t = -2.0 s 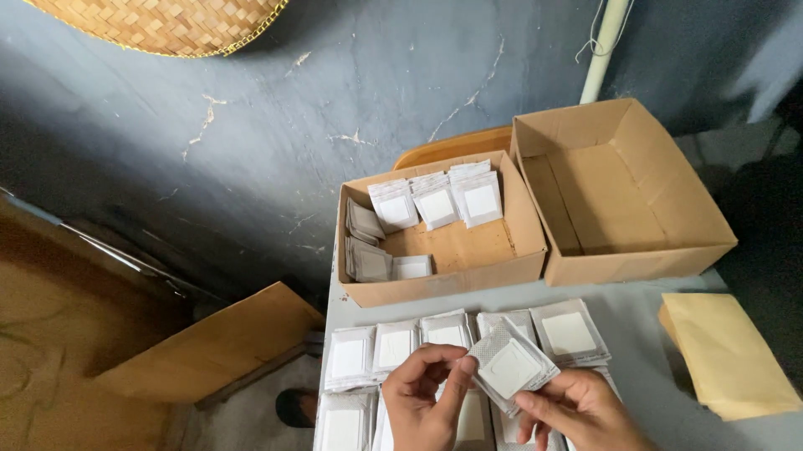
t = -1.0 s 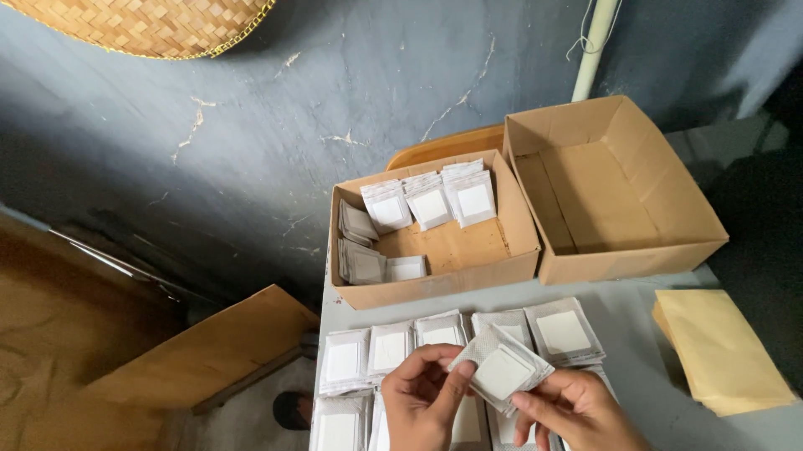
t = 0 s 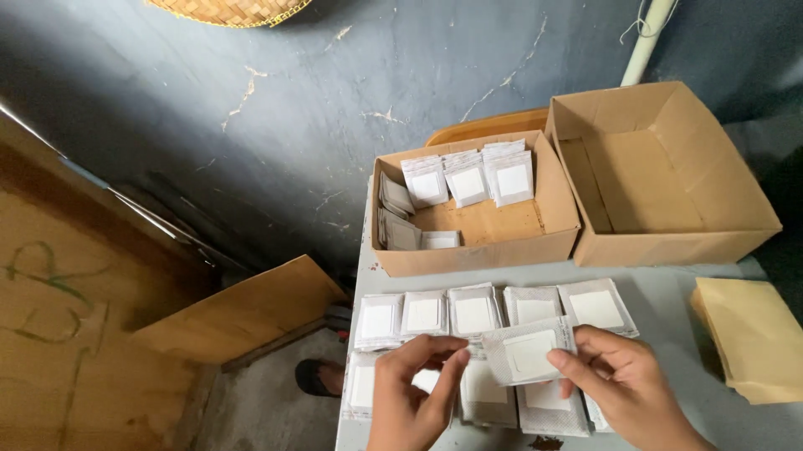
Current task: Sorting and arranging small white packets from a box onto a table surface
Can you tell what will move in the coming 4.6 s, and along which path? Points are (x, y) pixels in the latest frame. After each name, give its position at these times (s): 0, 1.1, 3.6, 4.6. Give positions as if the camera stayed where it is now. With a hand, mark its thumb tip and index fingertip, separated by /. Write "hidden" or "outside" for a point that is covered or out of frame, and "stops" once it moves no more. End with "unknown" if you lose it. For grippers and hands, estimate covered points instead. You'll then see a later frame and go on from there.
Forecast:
bunch of white packets: (529, 353) (477, 381) (477, 382) hidden
bunch of white packets: (512, 179) (512, 179) (530, 310) (545, 325)
left hand: (464, 350)/(469, 351) (436, 418)/(429, 411) (389, 405)/(390, 395) (548, 350)/(536, 342)
right hand: (555, 358)/(556, 372) (475, 417)/(483, 402) (541, 289)/(539, 285) (558, 353)/(547, 335)

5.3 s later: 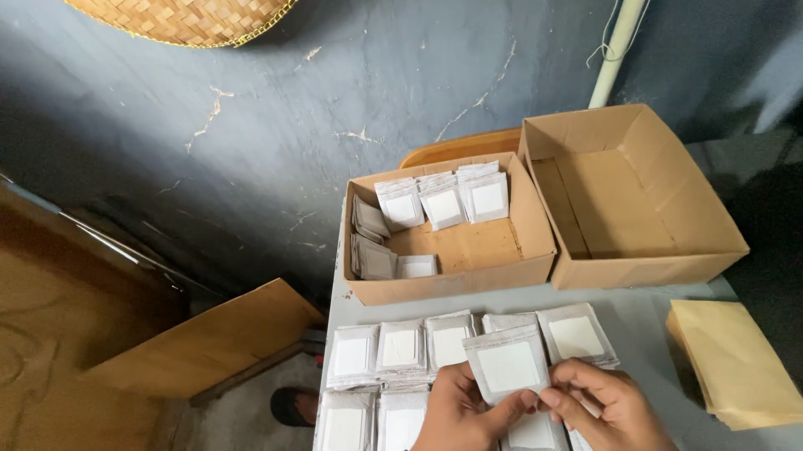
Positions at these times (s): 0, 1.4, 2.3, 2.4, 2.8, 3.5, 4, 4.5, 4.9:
bunch of white packets: (508, 363) (503, 394) (498, 388) (502, 390) (524, 386) (537, 402) (532, 429) stops
left hand: (535, 391)/(530, 396) (529, 415)/(534, 380) (532, 408)/(534, 386) (535, 414)/(533, 383) (531, 410)/(522, 399) (445, 344)/(447, 355) (446, 344)/(448, 358) (401, 329)/(405, 362) (403, 329)/(411, 323)
right hand: (548, 394)/(557, 404) (543, 414)/(557, 426) (555, 394)/(547, 376) (544, 406)/(542, 386) (550, 404)/(546, 366) (568, 414)/(564, 411) outside/(552, 439) (524, 309)/(531, 317) (506, 189)/(497, 186)

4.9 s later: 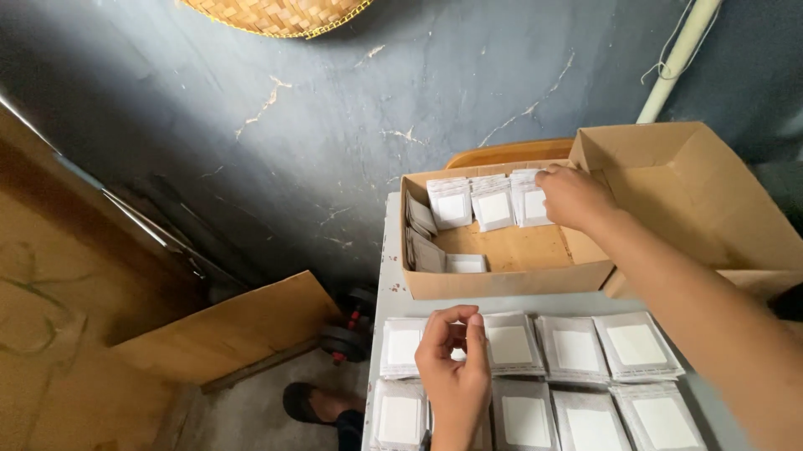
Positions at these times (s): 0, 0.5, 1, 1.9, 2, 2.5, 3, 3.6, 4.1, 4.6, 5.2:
bunch of white packets: (536, 204) (532, 202) (537, 211) (556, 320) (550, 315) (574, 347) (606, 378) (590, 361) (568, 371) (548, 370) (545, 380)
left hand: (474, 320)/(481, 316) (479, 322)/(486, 321) (481, 322)/(488, 322) (531, 345)/(532, 345) (524, 343)/(525, 338) (543, 359)/(540, 359) (562, 365)/(566, 362) (537, 354)/(548, 360) (538, 356)/(535, 375) (521, 345)/(520, 362) (520, 345)/(520, 353)
right hand: (558, 196)/(547, 194) (552, 210)/(549, 207) (547, 198)/(548, 202) (569, 296)/(561, 290) (559, 333)/(555, 288) (567, 374)/(564, 385) (613, 341)/(567, 337) (585, 370)/(568, 340) (572, 377)/(554, 361) (562, 383)/(543, 387) (552, 400)/(536, 403)

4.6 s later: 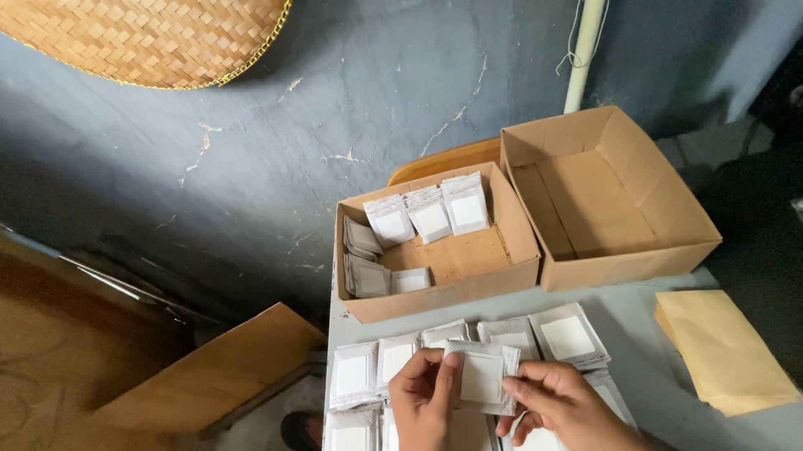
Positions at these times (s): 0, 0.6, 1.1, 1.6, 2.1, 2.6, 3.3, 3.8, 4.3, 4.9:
bunch of white packets: (482, 377) (478, 388) (491, 368) (494, 361) (494, 359) (488, 361) (487, 367) (493, 369) (586, 345) (600, 415)
left hand: (454, 356)/(457, 373) (451, 357)/(453, 364) (459, 358)/(461, 375) (460, 359)/(463, 376) (447, 365)/(461, 368) (461, 370)/(453, 349) (472, 376)/(466, 356) (458, 368)/(471, 380) (442, 354)/(453, 359) (418, 352)/(428, 356)
right hand: (504, 385)/(489, 391) (495, 404)/(484, 408) (505, 387)/(488, 380) (508, 380)/(495, 387) (509, 378)/(492, 384) (503, 388)/(487, 389) (505, 387)/(491, 390) (506, 390)/(498, 400) (638, 380)/(634, 351) outside/(619, 438)

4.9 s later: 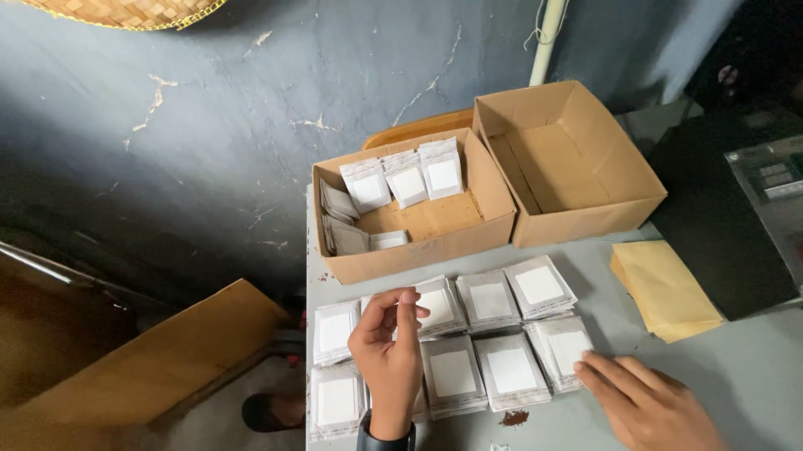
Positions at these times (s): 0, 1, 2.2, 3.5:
bunch of white packets: (442, 173) (441, 173) (426, 274) (456, 319)
left hand: (407, 296)/(416, 301) (328, 308)/(330, 298) (414, 296)/(415, 292) (446, 323)/(442, 330)
right hand: (614, 389)/(582, 369) (455, 168)/(452, 160) (439, 293)/(431, 258) (461, 317)/(453, 323)

